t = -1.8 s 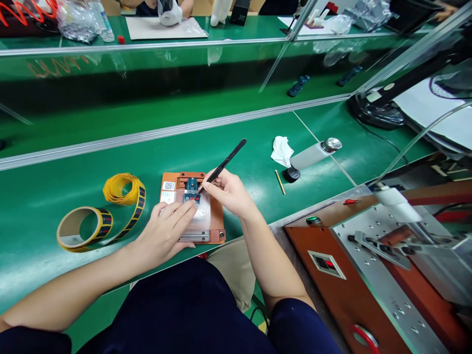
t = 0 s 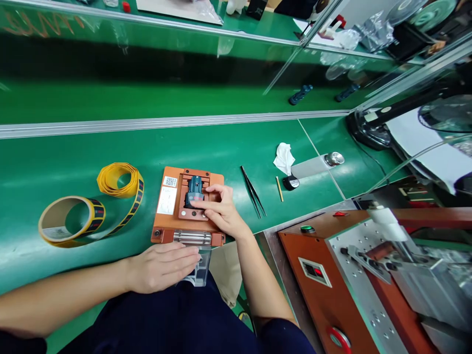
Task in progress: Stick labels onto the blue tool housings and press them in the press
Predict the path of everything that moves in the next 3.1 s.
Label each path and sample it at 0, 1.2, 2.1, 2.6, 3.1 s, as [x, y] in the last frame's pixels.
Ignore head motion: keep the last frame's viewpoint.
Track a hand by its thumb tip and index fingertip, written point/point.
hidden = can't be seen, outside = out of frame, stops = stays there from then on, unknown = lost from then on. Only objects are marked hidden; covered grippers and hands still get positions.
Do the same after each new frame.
clear hinged jig cover: [194, 264] [187, 274] stops
blue tool housing: [195, 192] [229, 192] [208, 205] [208, 193] [241, 192]
left hand: [180, 267]/[196, 269] [232, 174]/[231, 159] [220, 177]/[212, 186] [211, 164]/[206, 169] [245, 198]/[227, 162]
right hand: [203, 207]/[192, 200] [225, 213]/[221, 196] [224, 203]/[204, 209] [202, 216]/[209, 180] [224, 208]/[250, 183]

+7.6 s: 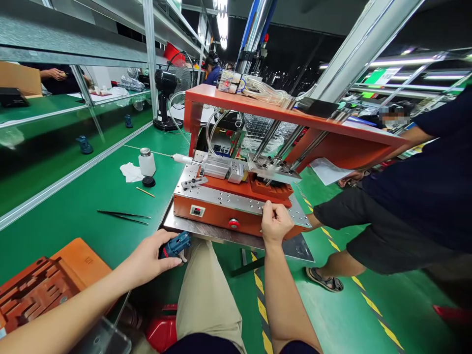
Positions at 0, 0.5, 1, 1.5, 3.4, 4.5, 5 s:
blue tool housing: [176, 245] [175, 244] [175, 244] [174, 243] hidden [273, 180] [270, 180]
blue tool housing: hidden hidden hidden hidden [272, 177] [324, 214] [308, 228]
right hand: [268, 202]/[267, 214] [268, 202]/[266, 214] [269, 202]/[266, 215] [269, 203]/[266, 215] [280, 183]/[278, 174] [329, 217]/[325, 212] [315, 231]/[310, 230]

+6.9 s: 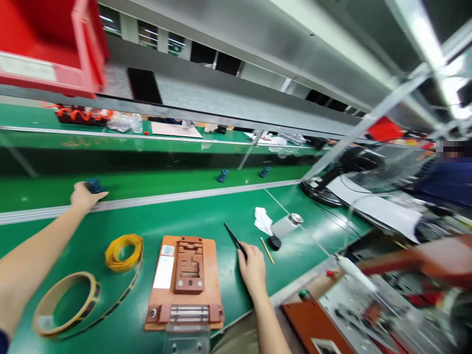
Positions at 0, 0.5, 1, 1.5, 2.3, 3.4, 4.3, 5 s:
black tweezers: [235, 240] [237, 244] [236, 244] [234, 245] [238, 252] [236, 247] [236, 249] [239, 246]
clear hinged jig cover: [187, 340] [187, 340] [187, 340] [187, 340] [187, 340] [195, 274] stops
yellow label strip roll: [124, 255] [124, 255] [124, 255] [124, 255] [124, 255] [124, 255] [127, 249] [139, 233]
blue tool housing: [223, 176] [223, 176] [223, 173] [217, 201] [194, 248] stops
left hand: [107, 193]/[88, 185] [201, 183]/[199, 179] [231, 176]/[228, 172] [223, 197]/[216, 190] [174, 263]/[175, 244] [179, 273]/[186, 262] [118, 284]/[115, 268] [157, 219]/[148, 220]
right hand: [241, 251]/[239, 246] [240, 253]/[239, 246] [241, 256]/[238, 246] [241, 255]/[238, 248] [188, 266]/[193, 230] [240, 257]/[243, 250] [242, 259]/[242, 257] [245, 259]/[244, 257]

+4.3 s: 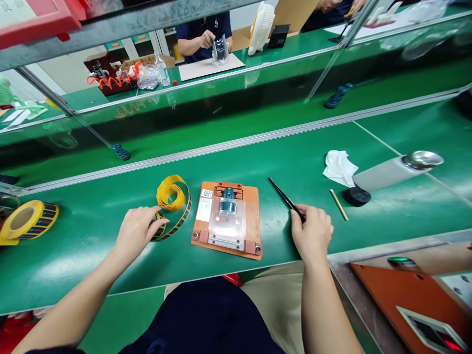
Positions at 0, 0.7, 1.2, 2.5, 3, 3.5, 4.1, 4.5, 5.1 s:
black tweezers: [287, 200] [291, 197] [273, 182] [268, 182] [266, 181] [265, 182] [266, 182] [265, 183] [283, 203]
yellow label strip roll: [171, 197] [178, 184] [171, 227] [176, 199] [171, 192] stops
left hand: [167, 221]/[164, 210] [190, 171]/[184, 173] [182, 188]/[182, 188] [192, 183]/[181, 177] [226, 250]/[230, 232] [223, 245]/[230, 231] [227, 248]/[231, 225] [229, 247]/[234, 214] [226, 235]/[225, 211]
right hand: [295, 211]/[296, 208] [301, 210]/[299, 208] [258, 193]/[257, 188] [246, 191]/[248, 190] [244, 191]/[248, 191] [244, 192]/[247, 191] [243, 193]/[247, 193] [240, 194]/[245, 192] [282, 215]/[281, 209]

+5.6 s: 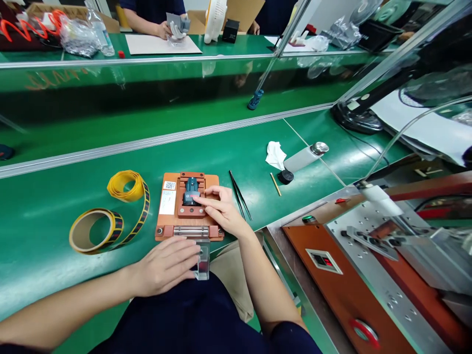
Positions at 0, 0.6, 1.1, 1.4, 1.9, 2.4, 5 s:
clear hinged jig cover: [193, 259] [193, 258] [189, 267] [189, 267] [189, 267] [189, 267] hidden
blue tool housing: [191, 192] [190, 191] [191, 189] [201, 197] [204, 205] [191, 213] outside
left hand: [188, 271]/[200, 262] [185, 264]/[202, 257] [179, 199]/[180, 183] [198, 180]/[199, 171] [203, 191]/[205, 179] [199, 188]/[193, 197] outside/[440, 328]
right hand: [207, 209]/[195, 201] [197, 200]/[187, 197] [185, 204]/[197, 189] [195, 217]/[207, 192] [212, 202]/[209, 213] unknown

